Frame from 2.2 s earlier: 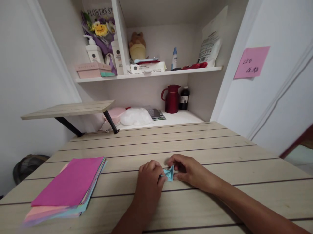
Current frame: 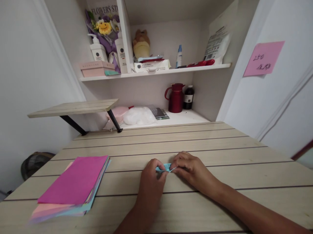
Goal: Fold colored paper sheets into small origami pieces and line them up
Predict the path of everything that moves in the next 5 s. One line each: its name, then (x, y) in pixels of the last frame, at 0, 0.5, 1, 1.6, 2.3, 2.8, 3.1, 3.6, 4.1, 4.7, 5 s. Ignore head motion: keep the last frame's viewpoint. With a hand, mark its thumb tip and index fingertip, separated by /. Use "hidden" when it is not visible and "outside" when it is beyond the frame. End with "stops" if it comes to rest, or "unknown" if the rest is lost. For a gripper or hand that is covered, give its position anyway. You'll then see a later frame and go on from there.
light blue origami piece: (167, 168) (167, 167) (168, 167) (170, 169) (168, 168) (170, 169) (170, 170) (170, 167) (168, 166) (173, 167) (168, 166)
left hand: (163, 174)/(164, 173) (164, 173)/(165, 172) (166, 171)/(166, 175) (165, 170)/(164, 157) (166, 167)/(167, 169) (169, 168)/(169, 170) (169, 168)/(169, 170) (169, 166)/(170, 171) (168, 164)/(168, 167) (167, 170)/(168, 176) (163, 169)/(164, 166)
right hand: (173, 169)/(171, 172) (172, 168)/(171, 172) (171, 170)/(175, 163) (175, 166)/(171, 158) (178, 153)/(173, 162) (172, 162)/(178, 170) (170, 166)/(176, 172) (169, 170)/(169, 175) (166, 178)/(171, 186) (174, 171)/(172, 166) (175, 164)/(176, 168)

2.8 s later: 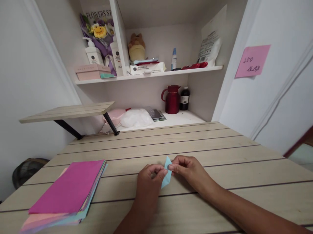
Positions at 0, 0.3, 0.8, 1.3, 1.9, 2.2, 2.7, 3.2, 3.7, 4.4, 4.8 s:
light blue origami piece: (167, 172) (167, 172) (167, 170) (165, 168) (170, 170) (166, 168) (165, 166) (168, 176) (167, 178) (177, 175) (178, 177)
left hand: (166, 170)/(167, 173) (166, 170)/(166, 173) (166, 169)/(167, 173) (164, 166)/(165, 170) (164, 172)/(166, 178) (161, 171)/(161, 168) (155, 167)/(159, 172) (159, 175)/(163, 166) (160, 176)/(164, 174) (165, 182)/(176, 177) (169, 183)/(175, 184)
right hand: (169, 164)/(175, 172) (167, 168)/(173, 175) (166, 172)/(166, 178) (164, 181)/(169, 189) (172, 173)/(169, 168) (172, 166)/(174, 170) (174, 165)/(174, 168) (176, 168)/(171, 162) (172, 171)/(166, 168) (180, 166)/(179, 170) (178, 167)/(179, 172)

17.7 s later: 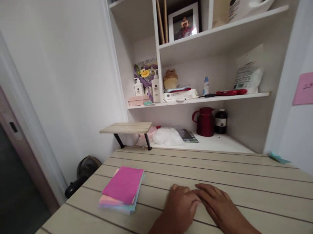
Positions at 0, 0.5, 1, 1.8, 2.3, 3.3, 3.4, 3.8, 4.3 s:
magenta paper sheet: (124, 184) (124, 184) (124, 184) (124, 184) (124, 184) (124, 184) (124, 184) (129, 183) (132, 176)
left hand: (201, 206)/(203, 207) (128, 193)/(132, 179) (134, 205)/(138, 181) (126, 205)/(133, 181) (126, 205)/(132, 181) (126, 205)/(133, 184) (126, 204)/(133, 184) (129, 199)/(129, 198) (127, 178)/(127, 182)

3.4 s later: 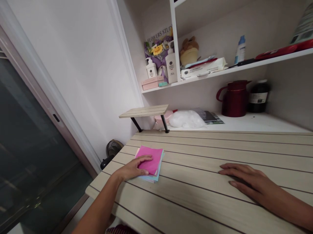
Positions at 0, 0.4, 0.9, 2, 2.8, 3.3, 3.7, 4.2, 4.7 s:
magenta paper sheet: (150, 160) (150, 159) (152, 152) (244, 168) (232, 180) (240, 151) (222, 159) (226, 161) (225, 157)
left hand: (149, 175)/(153, 160) (151, 171)/(151, 171) (148, 154)/(148, 157) (228, 156)/(235, 157) (229, 159)/(230, 158) (215, 154)/(221, 164) (216, 152)/(224, 153) (214, 150)/(226, 155) (225, 157)/(228, 160)
right hand: (230, 184)/(220, 173) (230, 184)/(220, 174) (229, 182)/(219, 170) (256, 156)/(249, 148) (255, 170)/(256, 170) (267, 154)/(271, 158) (251, 173)/(240, 174) (248, 171)/(243, 173) (242, 167)/(253, 170)

